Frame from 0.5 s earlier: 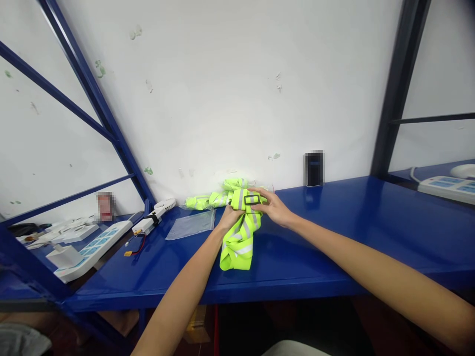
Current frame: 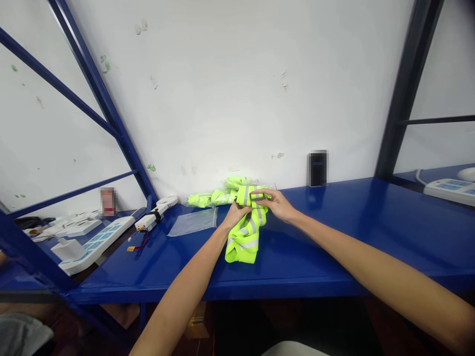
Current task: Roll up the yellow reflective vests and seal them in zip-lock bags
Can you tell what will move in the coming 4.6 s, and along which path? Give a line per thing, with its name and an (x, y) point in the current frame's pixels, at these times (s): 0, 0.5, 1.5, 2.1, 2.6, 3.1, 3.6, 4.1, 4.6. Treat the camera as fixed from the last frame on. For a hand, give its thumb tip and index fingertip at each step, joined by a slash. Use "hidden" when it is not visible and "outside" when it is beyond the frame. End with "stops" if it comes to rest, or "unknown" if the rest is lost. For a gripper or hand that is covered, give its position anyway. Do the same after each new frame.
yellow reflective vest: (246, 223) (246, 217) (250, 210) (250, 205) (254, 201) (252, 211) (256, 205) (259, 216) (257, 214)
left hand: (255, 208)/(253, 200) (251, 201)/(248, 195) (258, 213)/(255, 205) (251, 198)/(252, 203) (256, 203)/(255, 203) (247, 215)/(243, 197) (250, 221)/(245, 193) (258, 215)/(253, 200) (254, 205)/(253, 201)
right hand: (257, 202)/(251, 195) (256, 203)/(254, 183) (270, 206)/(250, 198) (261, 207)/(253, 188) (258, 201)/(255, 189) (255, 227)/(246, 203) (260, 218)/(252, 196) (259, 218)/(251, 204) (255, 210)/(249, 199)

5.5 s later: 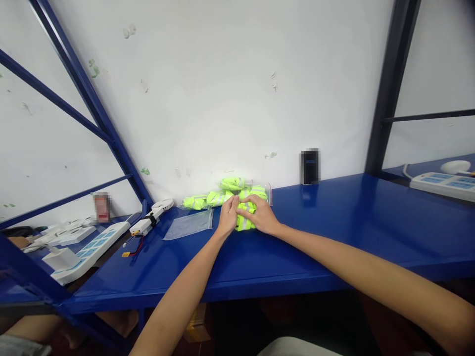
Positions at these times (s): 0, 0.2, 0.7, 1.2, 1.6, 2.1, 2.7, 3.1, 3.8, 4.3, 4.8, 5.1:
yellow reflective vest: (246, 217) (247, 217) (262, 206) (254, 212) (255, 210) (250, 213) (247, 214) (234, 217) (221, 220) (227, 224) (226, 226) (229, 232)
clear zip-lock bag: (189, 224) (189, 224) (187, 224) (213, 213) (220, 216) (217, 217) (223, 216) (222, 220) (229, 221) (234, 223) stops
left hand: (238, 196)/(239, 208) (225, 195)/(228, 206) (219, 212)/(217, 207) (243, 206)/(246, 197) (257, 224)/(251, 194) (254, 227)/(246, 195) (257, 223)/(249, 196) (256, 222)/(253, 202) (251, 209)/(252, 192) (249, 209)/(245, 213) (249, 209)/(245, 212) (245, 201)/(244, 205)
right hand: (238, 210)/(241, 205) (242, 209)/(247, 208) (258, 194)/(263, 194) (249, 199)/(253, 198) (252, 197)/(258, 196) (250, 207)/(247, 198) (245, 207)/(247, 199) (249, 208)/(247, 211) (246, 203)/(238, 214) (247, 219)/(256, 221) (251, 216)/(258, 215) (246, 212)/(249, 218)

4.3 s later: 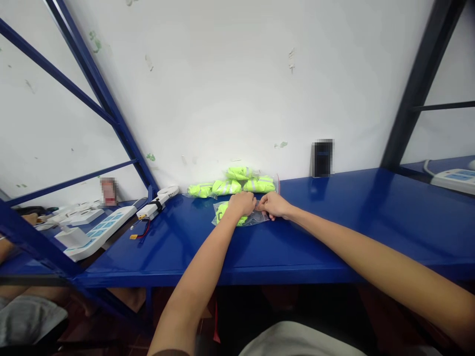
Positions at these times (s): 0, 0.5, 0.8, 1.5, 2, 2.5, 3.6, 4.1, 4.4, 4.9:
yellow reflective vest: (232, 214) (231, 215) (235, 221) (237, 221) (237, 223) (236, 220) (236, 222) (236, 220) (238, 216) (240, 218)
left hand: (255, 199)/(251, 203) (255, 199)/(251, 202) (252, 191)/(250, 195) (250, 188)/(249, 194) (250, 188)/(249, 193) (248, 187)/(247, 194) (253, 190)/(250, 196) (250, 189)/(249, 191) (245, 183)/(244, 186) (252, 186)/(250, 190)
right hand: (254, 209)/(262, 212) (258, 206)/(264, 206) (253, 201)/(256, 208) (254, 201)/(255, 204) (254, 200)/(254, 204) (255, 203)/(260, 210) (253, 198)/(254, 204) (254, 197)/(255, 203) (256, 194)/(260, 201) (255, 193)/(262, 201)

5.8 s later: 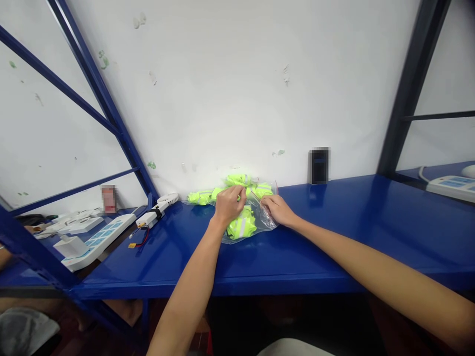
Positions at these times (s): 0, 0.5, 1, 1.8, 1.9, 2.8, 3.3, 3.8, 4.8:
yellow reflective vest: (241, 224) (241, 225) (237, 223) (241, 224) (241, 224) (239, 226) (241, 216) (247, 214) (246, 205)
clear zip-lock bag: (248, 218) (250, 220) (245, 218) (250, 219) (249, 219) (247, 223) (246, 215) (251, 214) (245, 206)
left hand: (244, 191)/(246, 193) (265, 209)/(263, 210) (257, 206)/(258, 207) (255, 209)/(260, 208) (256, 209)/(260, 209) (256, 209)/(260, 209) (235, 197)/(230, 202) (236, 202)/(229, 214) (227, 194)/(230, 203)
right hand: (263, 199)/(265, 210) (267, 210)/(266, 214) (262, 205)/(264, 214) (261, 210)/(265, 216) (262, 209)/(266, 216) (262, 211)/(264, 215) (261, 211)/(266, 215) (260, 217)/(264, 220) (254, 209)/(251, 201)

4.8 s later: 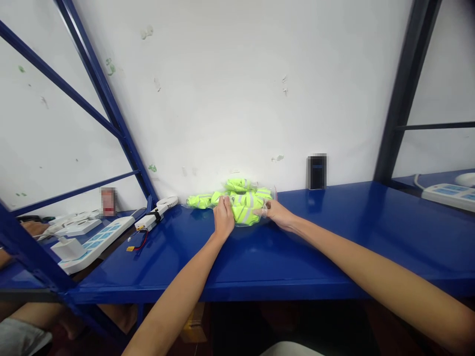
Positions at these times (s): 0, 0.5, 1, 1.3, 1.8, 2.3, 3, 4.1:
yellow reflective vest: (246, 210) (262, 195) (292, 191) (286, 194) (290, 188) stops
clear zip-lock bag: (245, 211) (236, 201) (192, 225) stops
yellow reflective vest: (238, 184) (238, 184) (238, 184) (238, 184) (238, 188) (252, 208) (240, 212) (251, 214)
clear zip-lock bag: (241, 183) (241, 183) (241, 183) (241, 183) (243, 186) (258, 207) (245, 212) (255, 214)
left hand: (227, 199)/(230, 207) (216, 194)/(218, 203) (172, 213)/(164, 212) (213, 205)/(212, 195) (245, 188)/(248, 179) (263, 216)/(259, 211) (260, 208)/(259, 212) (244, 205)/(242, 204)
right hand: (254, 214)/(251, 206) (267, 198)/(265, 189) (293, 188)/(296, 188) (287, 182)/(294, 178) (265, 190)/(265, 194) (266, 199)/(266, 203) (259, 204)/(263, 209) (259, 214)/(267, 220)

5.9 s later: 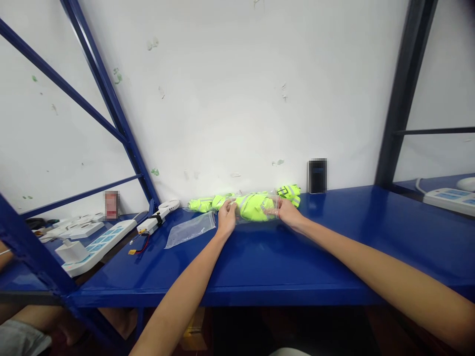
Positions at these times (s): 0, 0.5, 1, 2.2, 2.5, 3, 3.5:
yellow reflective vest: (256, 207) (303, 196) (302, 204) (311, 206) stops
clear zip-lock bag: (254, 208) (203, 204) (185, 230) (183, 229) (187, 225) (185, 228) (184, 229)
rolled yellow vest in zip-lock bag: (260, 199) (260, 199) (260, 199) (259, 199) (254, 206) (253, 210) (247, 213)
left hand: (236, 204)/(236, 200) (182, 199)/(178, 195) (164, 226)/(163, 220) (205, 224)/(199, 221) (197, 215)/(194, 219) (213, 222)/(208, 224) (240, 207)/(241, 206)
right hand: (263, 213)/(260, 203) (309, 192)/(309, 189) (303, 197)/(311, 194) (273, 190)/(273, 195) (269, 195)/(272, 202) (267, 202)/(269, 208) (263, 206)/(264, 208)

